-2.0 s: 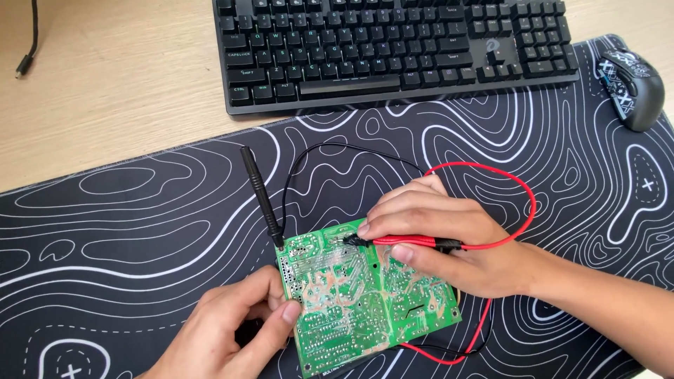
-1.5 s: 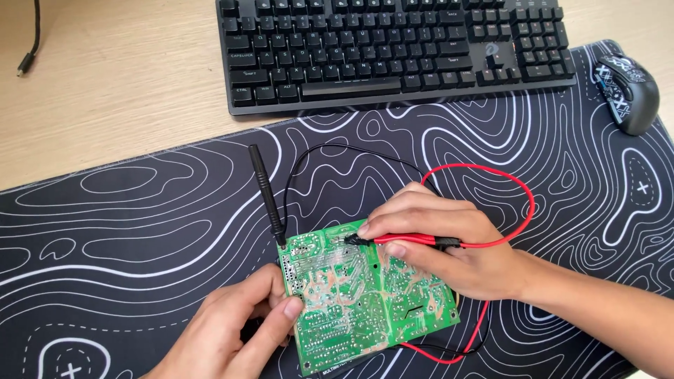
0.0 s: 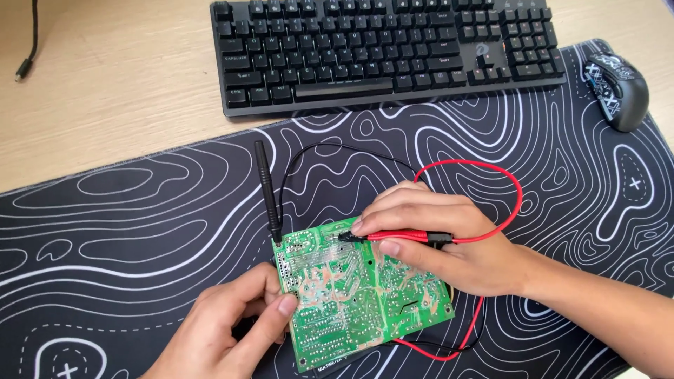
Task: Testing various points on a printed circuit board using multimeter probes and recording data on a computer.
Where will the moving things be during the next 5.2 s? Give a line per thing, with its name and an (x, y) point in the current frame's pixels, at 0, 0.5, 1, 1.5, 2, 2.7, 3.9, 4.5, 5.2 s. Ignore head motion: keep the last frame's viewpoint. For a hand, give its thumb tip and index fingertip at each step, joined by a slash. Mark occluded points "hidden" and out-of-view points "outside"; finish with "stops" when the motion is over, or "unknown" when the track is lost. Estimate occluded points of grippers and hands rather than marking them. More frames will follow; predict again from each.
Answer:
red multimeter probe: (397, 236) (396, 237) (395, 238) (396, 230) (390, 270) (395, 259) (398, 238) (396, 254) (396, 221)
right hand: (383, 247)/(358, 234) (379, 254)/(356, 234) (379, 255)/(355, 234) (385, 243)/(353, 232) (379, 278)/(352, 249) (380, 270)/(353, 244) (381, 251)/(352, 235) (380, 266)/(353, 241) (381, 231)/(352, 223)

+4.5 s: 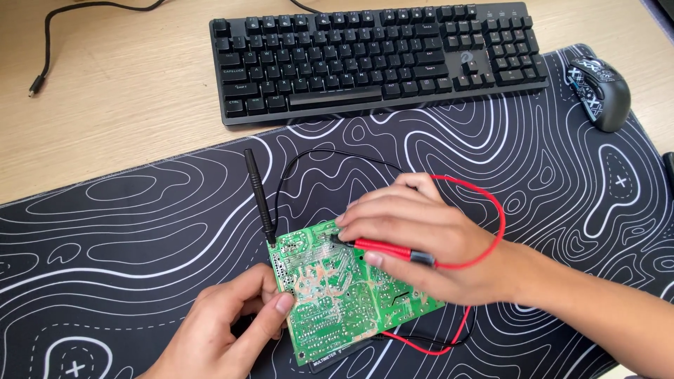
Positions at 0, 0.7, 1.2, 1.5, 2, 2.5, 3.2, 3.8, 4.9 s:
red multimeter probe: (383, 248) (383, 218) (383, 220) (383, 225) (383, 224) (386, 222) (385, 225) stops
right hand: (368, 260)/(343, 237) (370, 228)/(343, 222) (369, 230)/(343, 224) (369, 236)/(347, 228) (370, 232)/(349, 231) (371, 231)/(351, 228) (370, 234)/(349, 230) (370, 234)/(347, 228) (367, 239)/(347, 229)

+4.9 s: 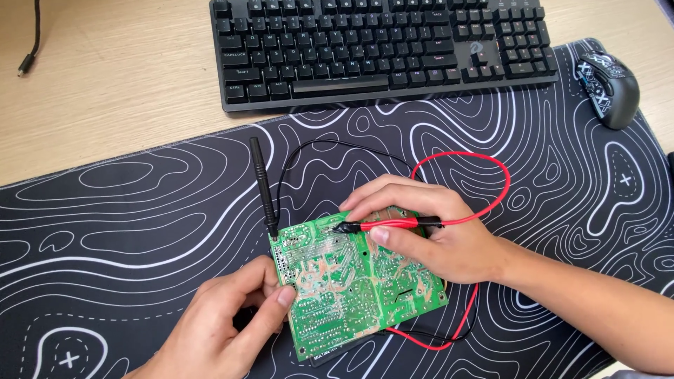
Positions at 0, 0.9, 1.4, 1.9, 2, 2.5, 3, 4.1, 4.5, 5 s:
red multimeter probe: (389, 224) (387, 250) (386, 211) (386, 232) (386, 228) (386, 210) (386, 211) (388, 225) (390, 261) (386, 228)
right hand: (372, 233)/(351, 222) (373, 259)/(351, 239) (374, 226)/(346, 220) (364, 245)/(336, 231) (361, 249)/(336, 230) (363, 233)/(339, 224) (364, 230)/(338, 222) (362, 241)/(338, 234) (357, 260)/(338, 247) (362, 240)/(338, 231)

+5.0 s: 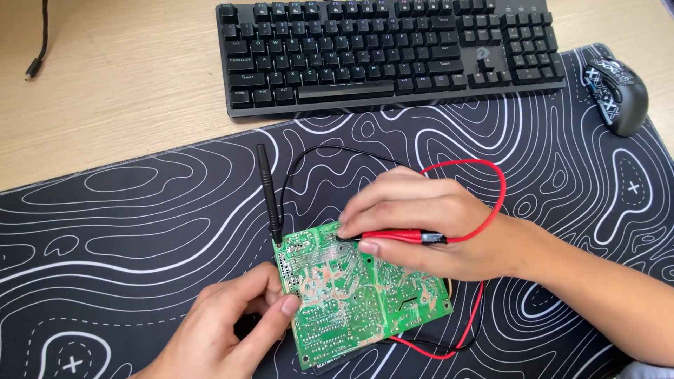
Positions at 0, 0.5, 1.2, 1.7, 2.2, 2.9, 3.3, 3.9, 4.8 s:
red multimeter probe: (392, 236) (368, 285) (351, 274) (328, 262) (329, 265) (330, 267) (333, 269) (314, 317) (300, 328)
left hand: (295, 300)/(272, 320) (369, 285)/(347, 261) (365, 282)/(351, 266) (342, 275)/(335, 253) (345, 276)/(338, 259) (347, 280)/(340, 263) (349, 277)/(341, 266) (348, 316)/(339, 299) (331, 316)/(326, 302)
right hand: (367, 248)/(343, 237) (376, 316)/(360, 297) (434, 311)/(376, 239) (601, 89)/(646, 57) (596, 96)/(628, 64) (595, 102)/(618, 59) (596, 102)/(605, 67) (592, 95)/(622, 48) (374, 77)/(384, 35)

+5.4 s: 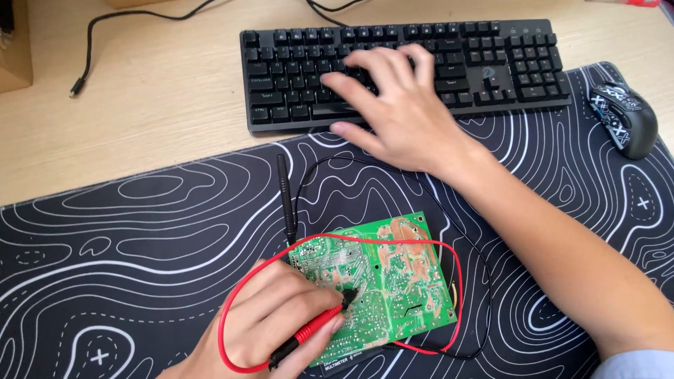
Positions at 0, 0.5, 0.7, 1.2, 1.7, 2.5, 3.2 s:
red multimeter probe: (315, 325) (314, 325) (315, 326) (315, 325) (313, 324) (416, 252) (464, 211)
left hand: (343, 321)/(340, 303) (342, 321)/(341, 301) (342, 323)/(341, 303) (345, 318)/(342, 302) (342, 316)/(337, 301) (406, 256)/(373, 266) (295, 210)/(269, 233)
right hand: (336, 127)/(331, 81) (378, 101)/(391, 63) (377, 101)/(384, 66) (300, 128)/(293, 74) (412, 102)/(423, 58) (409, 267)/(413, 255) (478, 204)/(457, 202)

